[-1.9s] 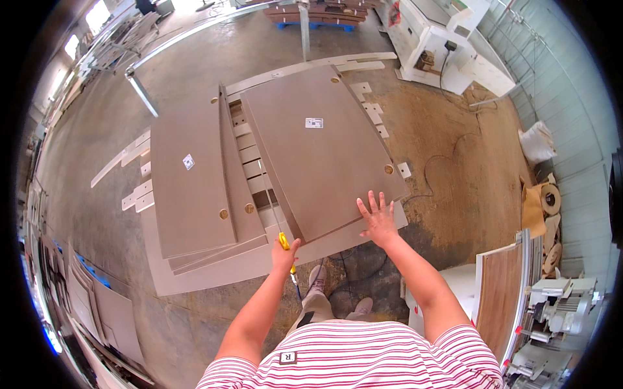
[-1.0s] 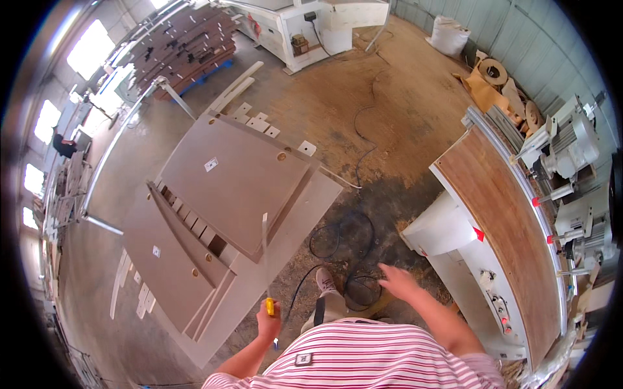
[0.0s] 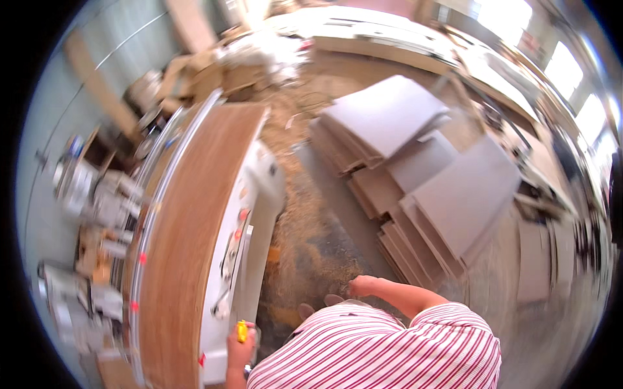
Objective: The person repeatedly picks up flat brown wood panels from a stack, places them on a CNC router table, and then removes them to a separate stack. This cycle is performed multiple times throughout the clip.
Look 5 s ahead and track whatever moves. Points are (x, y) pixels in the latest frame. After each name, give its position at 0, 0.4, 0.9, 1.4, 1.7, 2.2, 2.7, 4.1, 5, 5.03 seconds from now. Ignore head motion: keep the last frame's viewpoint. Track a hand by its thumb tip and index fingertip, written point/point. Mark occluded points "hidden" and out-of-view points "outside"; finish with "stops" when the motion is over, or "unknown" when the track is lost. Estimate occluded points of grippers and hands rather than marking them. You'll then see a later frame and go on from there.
yellow air blow gun with long nozzle: (241, 332) (283, 303) (318, 220) (305, 220) (311, 189) (366, 180) (291, 115) (153, 331) (271, 321) (268, 317)
brown wood panel: (386, 115) (386, 115) (386, 115) (385, 116) (381, 128) (392, 119) (345, 104) (134, 199) (224, 216) (223, 212)
left hand: (254, 336)/(252, 332) (295, 310)/(296, 305) (331, 231)/(330, 226) (317, 224)/(315, 224) (323, 191)/(321, 191) (371, 183)/(367, 166) (316, 120)/(294, 106) (155, 313)/(152, 316) (257, 318)/(261, 314) (254, 313)/(258, 310)
right hand: (348, 294)/(355, 291) (363, 280)/(366, 282) (399, 203)/(396, 208) (382, 157)/(382, 160) (366, 181)/(364, 182) (392, 165)/(391, 172) (357, 157)/(354, 169) (201, 108)/(209, 109) (256, 211)/(232, 216) (260, 205)/(236, 212)

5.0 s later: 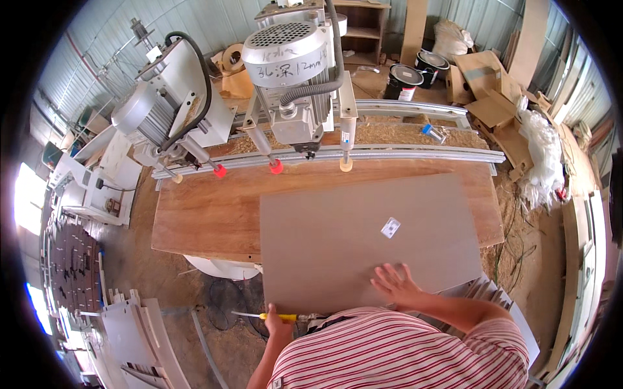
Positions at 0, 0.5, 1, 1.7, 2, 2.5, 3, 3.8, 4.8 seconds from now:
yellow air blow gun with long nozzle: (270, 316) (280, 281) (259, 324) (261, 325) (266, 324) (242, 337) (264, 335) (249, 329) (225, 333)
brown wood panel: (370, 242) (383, 213) (386, 213) (388, 214) (387, 214) (385, 215) (383, 213) (293, 216) (253, 216)
left hand: (269, 303)/(275, 303) (283, 268)/(287, 269) (270, 324)/(269, 317) (273, 329)/(274, 322) (280, 328)/(282, 323) (254, 336)/(257, 331) (275, 334)/(278, 325) (262, 334)/(265, 326) (236, 338)/(239, 330)
right hand: (386, 297)/(372, 273) (405, 274)/(387, 252) (411, 268)/(390, 248) (411, 266)/(390, 246) (409, 267)/(390, 247) (446, 255)/(459, 242) (474, 248)/(477, 251) (378, 259)/(391, 262) (324, 258)/(341, 266)

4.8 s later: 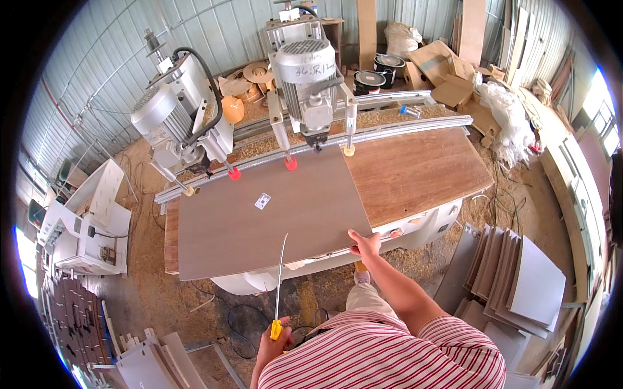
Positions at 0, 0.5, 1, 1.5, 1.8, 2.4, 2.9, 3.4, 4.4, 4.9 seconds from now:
yellow air blow gun with long nozzle: (275, 330) (285, 323) (288, 339) (297, 337) (260, 334) (293, 313) (253, 352) outside outside outside
brown wood panel: (271, 216) (271, 216) (276, 214) (278, 210) (268, 220) (253, 262) (234, 308) (188, 359) outside outside
left hand: (289, 330)/(288, 322) (299, 322)/(299, 317) (302, 336)/(305, 335) (310, 335)/(314, 329) (268, 324)/(268, 325) (298, 306)/(299, 309) (257, 349)/(257, 348) outside outside outside
right hand: (350, 230)/(366, 236) (350, 231)/(365, 236) (368, 234)/(364, 240) (368, 235)/(366, 240) (365, 234)/(364, 237) (350, 268)/(349, 274) (294, 256)/(295, 256) (204, 300)/(210, 298) outside outside

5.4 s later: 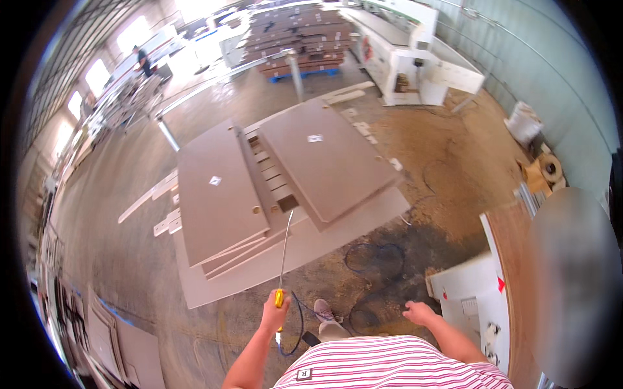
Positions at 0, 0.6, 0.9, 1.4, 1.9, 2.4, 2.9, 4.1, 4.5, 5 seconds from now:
yellow air blow gun with long nozzle: (279, 298) (443, 321) (449, 364) outside outside outside outside hidden outside (503, 315)
left hand: (290, 300)/(283, 296) (440, 330)/(440, 324) (441, 370)/(448, 368) outside outside outside outside unknown
right hand: (403, 314)/(407, 307) (419, 370)/(418, 372) outside outside outside outside outside outside outside outside

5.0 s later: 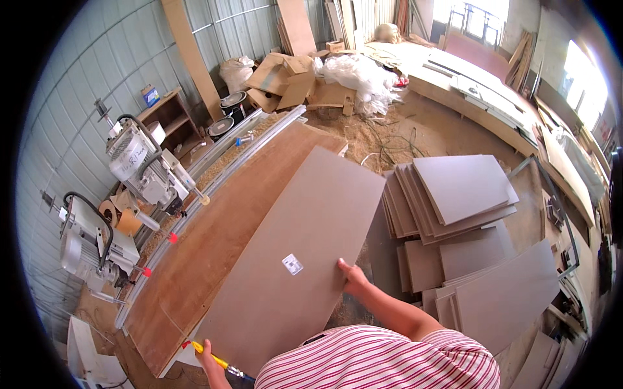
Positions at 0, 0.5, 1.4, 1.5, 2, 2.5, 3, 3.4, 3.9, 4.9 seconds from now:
yellow air blow gun with long nozzle: (199, 347) (202, 310) (232, 289) (236, 297) (226, 326) (228, 325) (239, 331) (242, 328) (233, 321) (244, 332)
long narrow brown wood panel: (294, 258) (260, 233) (248, 195) (254, 198) (256, 200) (256, 199) (256, 198) (258, 201) (257, 200) (187, 263)
left hand: (207, 340)/(201, 338) (209, 310)/(199, 307) (233, 295)/(224, 285) (237, 297)/(230, 292) (233, 320)/(231, 319) (236, 320)/(234, 319) (247, 323)/(247, 323) (249, 320)/(249, 319) (240, 311)/(238, 311) (254, 325)/(250, 322)
right hand: (339, 260)/(335, 261) (305, 232)/(306, 239) (292, 196)/(292, 207) (292, 195)/(293, 206) (293, 192)/(294, 204) (292, 193)/(293, 205) (295, 190)/(298, 199) (327, 167)/(326, 150) (335, 162)/(327, 139) (250, 250)/(244, 227)

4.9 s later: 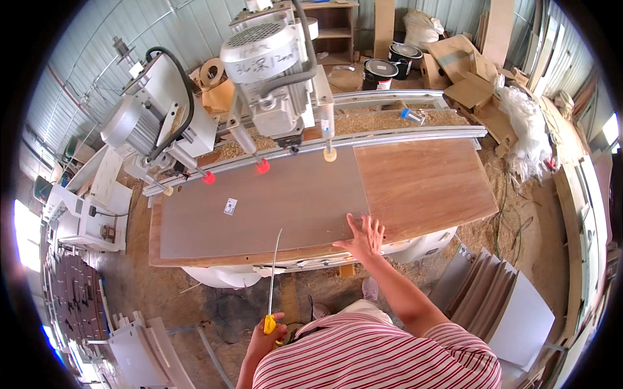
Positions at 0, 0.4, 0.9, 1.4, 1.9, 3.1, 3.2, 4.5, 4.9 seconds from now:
yellow air blow gun with long nozzle: (270, 324) (244, 334) (242, 332) (249, 335) (260, 352) (272, 293) (271, 296) (240, 388) outside
long narrow brown wood panel: (261, 206) (236, 211) (235, 212) (238, 211) (244, 214) (217, 233) (217, 235) (203, 345) outside
left hand: (285, 327)/(282, 317) (258, 337)/(257, 326) (255, 335)/(255, 325) (263, 337)/(263, 327) (275, 354)/(277, 347) (276, 286)/(273, 287) (274, 288)/(270, 289) (232, 380)/(236, 380) outside
right hand: (338, 244)/(351, 216) (307, 247)/(321, 220) (308, 247)/(321, 219) (311, 246)/(320, 220) (360, 256)/(360, 239) (300, 261)/(303, 263) (296, 259)/(297, 259) (250, 286)/(258, 266) (179, 351)/(187, 348)

